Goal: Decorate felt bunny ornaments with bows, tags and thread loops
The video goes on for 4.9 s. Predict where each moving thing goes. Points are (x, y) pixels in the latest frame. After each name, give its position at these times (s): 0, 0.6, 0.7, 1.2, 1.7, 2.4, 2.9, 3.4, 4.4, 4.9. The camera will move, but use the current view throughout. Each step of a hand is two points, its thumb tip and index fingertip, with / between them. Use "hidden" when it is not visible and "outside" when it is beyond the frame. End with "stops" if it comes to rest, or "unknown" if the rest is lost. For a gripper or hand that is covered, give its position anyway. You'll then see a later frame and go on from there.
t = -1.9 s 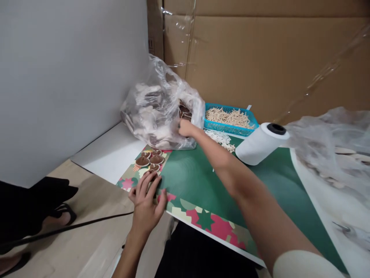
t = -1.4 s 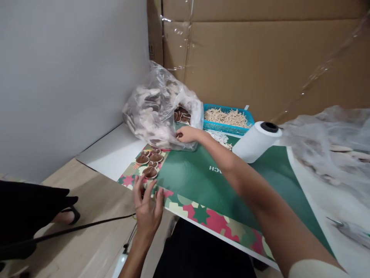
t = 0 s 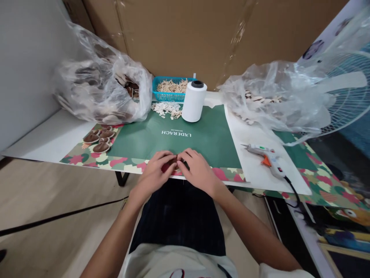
brown felt bunny ornament: (173, 161) (174, 161) (174, 161) (176, 160) (173, 160) (174, 160) (177, 161) (173, 163) (175, 161) (193, 152)
white thread strand: hidden hidden hidden hidden hidden hidden hidden hidden (203, 139) (195, 145)
left hand: (176, 163)/(179, 159) (177, 166)/(178, 160) (177, 166)/(179, 158) (178, 163)/(178, 163) (177, 165)/(179, 158) (177, 164)/(177, 162) (178, 164)/(176, 165) (172, 165)/(172, 165) (176, 161)/(173, 164) (198, 158)/(193, 154)
right hand: (180, 162)/(177, 163) (181, 165)/(177, 164) (181, 165)/(178, 164) (187, 158)/(183, 159) (183, 163)/(178, 161) (182, 165)/(178, 163) (193, 149)/(189, 146) (179, 111)/(174, 99) (208, 158)/(207, 166) (199, 174)/(206, 187)

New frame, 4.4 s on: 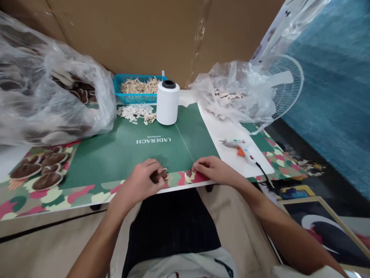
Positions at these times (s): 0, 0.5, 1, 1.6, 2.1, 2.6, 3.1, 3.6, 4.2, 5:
brown felt bunny ornament: (160, 176) (179, 164) (180, 163) (175, 156) (175, 155) (177, 154) (172, 155) (176, 154) (168, 152) (171, 147)
white thread strand: (184, 145) (179, 154) (176, 141) (180, 157) (175, 141) (176, 139) (175, 141) (175, 139) (169, 136) (168, 135)
left hand: (161, 176)/(158, 180) (184, 169)/(179, 166) (185, 169)/(183, 165) (182, 160)/(179, 157) (183, 159)/(179, 154) (184, 159)/(180, 155) (182, 159)/(179, 155) (183, 155)/(178, 152) (171, 152)/(168, 148) (174, 145)/(169, 145)
right hand: (194, 164)/(194, 172) (189, 185)/(198, 197) (187, 146)/(186, 150) (186, 178)/(189, 182) (184, 162)/(187, 167) (184, 150)/(186, 155) (183, 153)/(184, 157) (185, 153)/(187, 157) (187, 152)/(181, 146) (178, 148)/(175, 155)

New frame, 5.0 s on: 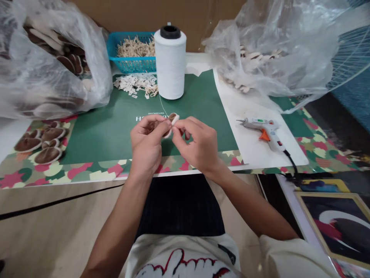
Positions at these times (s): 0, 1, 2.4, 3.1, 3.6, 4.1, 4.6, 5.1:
brown felt bunny ornament: (169, 125) (166, 130) (162, 100) (149, 109) (174, 144) (177, 150) (176, 156) (174, 153)
white thread strand: (164, 109) (171, 111) hidden (190, 84) hidden hidden hidden hidden
left hand: (172, 122)/(165, 122) (179, 135)/(176, 128) (168, 98)/(163, 98) (156, 104)/(154, 113) (179, 143)/(183, 147) (172, 142)/(178, 162) (174, 147)/(179, 157) (174, 148)/(179, 155)
right hand: (177, 126)/(174, 135) (177, 126)/(181, 131) (168, 101)/(168, 112) (194, 100)/(196, 85) (184, 141)/(178, 143) (182, 142)/(177, 141) (180, 142)/(174, 145) (179, 141)/(171, 146)

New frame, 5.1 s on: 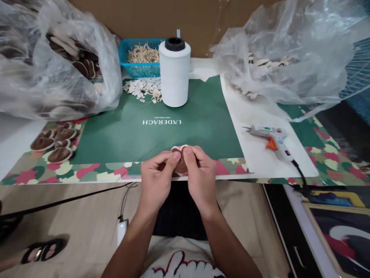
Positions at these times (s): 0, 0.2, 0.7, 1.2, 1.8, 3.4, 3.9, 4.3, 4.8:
brown felt bunny ornament: (180, 160) (182, 156) (179, 150) (175, 151) (159, 151) (76, 153) stops
brown felt bunny ornament: hidden hidden hidden hidden hidden hidden (115, 94) (161, 159) (149, 136)
brown felt bunny ornament: hidden hidden hidden hidden hidden hidden (96, 88) (161, 156) (178, 148)
left hand: (181, 154)/(185, 161) (179, 149)/(186, 156) (180, 153)/(180, 148) (173, 146)/(175, 156) (156, 145)/(162, 154) (120, 229)/(128, 224) (92, 205)/(97, 206) (153, 166)/(150, 157) (141, 137)/(150, 133)
right hand: (186, 147)/(177, 152) (188, 141)/(179, 149) (182, 146)/(179, 146) (180, 144)/(175, 147) (168, 141)/(162, 144) (74, 109)/(75, 102) (83, 85)/(94, 79) (154, 155)/(158, 144) (180, 146)/(189, 153)

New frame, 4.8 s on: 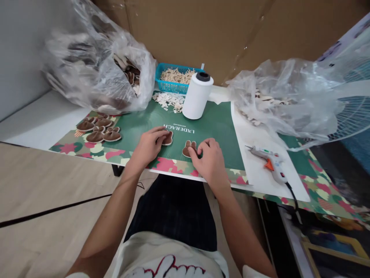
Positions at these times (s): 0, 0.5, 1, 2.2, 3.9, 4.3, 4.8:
brown felt bunny ornament: (191, 150) (181, 156) (183, 154) (184, 155) (177, 153) (190, 148) (197, 157)
white thread strand: hidden hidden hidden hidden (212, 68) (197, 136) (198, 140)
left hand: (163, 134)/(170, 133) (185, 159)/(185, 154) (186, 160)/(187, 152) (186, 158)/(185, 156) (179, 158)/(180, 155) (189, 153)/(192, 149) (199, 162)/(200, 159)
right hand: (192, 149)/(199, 155) (190, 161)/(185, 156) (191, 159)/(186, 157) (196, 154)/(191, 149) (210, 49)/(211, 57) (208, 160)/(206, 167) (202, 183)/(197, 176)

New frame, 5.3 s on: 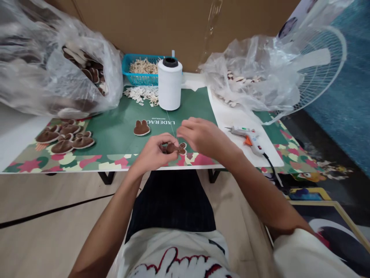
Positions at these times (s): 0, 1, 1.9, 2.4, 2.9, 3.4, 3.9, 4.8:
brown felt bunny ornament: (175, 148) (173, 146) (166, 135) (171, 141) (175, 137) (173, 143) (171, 138) (159, 155)
white thread strand: (172, 126) (171, 125) (176, 144) (169, 123) (175, 132) (170, 124) (179, 140) (158, 128)
left hand: (178, 154)/(179, 150) (178, 152)/(176, 147) (172, 139)/(167, 136) (175, 146)/(173, 142) (180, 140)/(177, 139) (178, 148)/(176, 144) (176, 141)/(174, 140) (157, 155)/(161, 154)
right hand: (183, 134)/(182, 141) (180, 128)/(173, 124) (184, 152)/(182, 155) (177, 133)/(177, 138) (181, 165)/(176, 173) (180, 127)/(181, 133) (190, 152)/(190, 159) (167, 136)/(169, 139)

